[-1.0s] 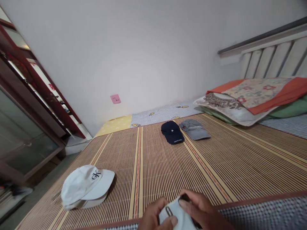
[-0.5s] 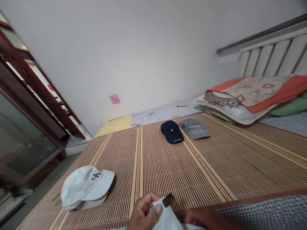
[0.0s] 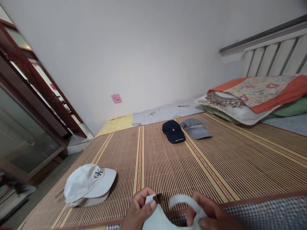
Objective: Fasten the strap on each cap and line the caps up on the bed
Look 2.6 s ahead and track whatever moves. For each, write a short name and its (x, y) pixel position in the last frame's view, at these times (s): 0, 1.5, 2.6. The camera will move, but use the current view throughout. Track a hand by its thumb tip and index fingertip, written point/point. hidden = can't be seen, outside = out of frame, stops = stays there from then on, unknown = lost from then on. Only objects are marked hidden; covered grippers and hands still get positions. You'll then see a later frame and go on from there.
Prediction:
left hand: (156, 200)/(155, 202) (168, 199)/(170, 208) (171, 205)/(170, 213)
right hand: (198, 219)/(192, 220) (185, 197)/(184, 207) (182, 202)/(189, 213)

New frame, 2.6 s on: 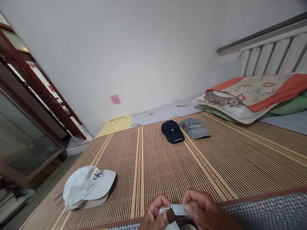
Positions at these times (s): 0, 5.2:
white cap with metal buckle: (173, 222) (172, 229)
right hand: (180, 203)/(187, 213) (184, 221)/(190, 229)

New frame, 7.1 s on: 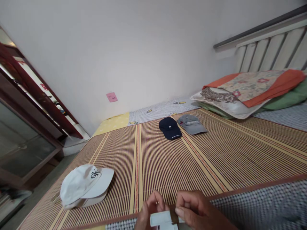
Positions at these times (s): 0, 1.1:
white cap with metal buckle: (164, 223) (174, 222)
right hand: (174, 210)/(185, 220) (180, 225)/(168, 211)

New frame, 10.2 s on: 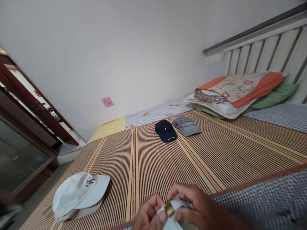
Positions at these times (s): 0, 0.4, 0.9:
right hand: (175, 214)/(172, 207) (192, 208)/(188, 207) (191, 205)/(187, 220)

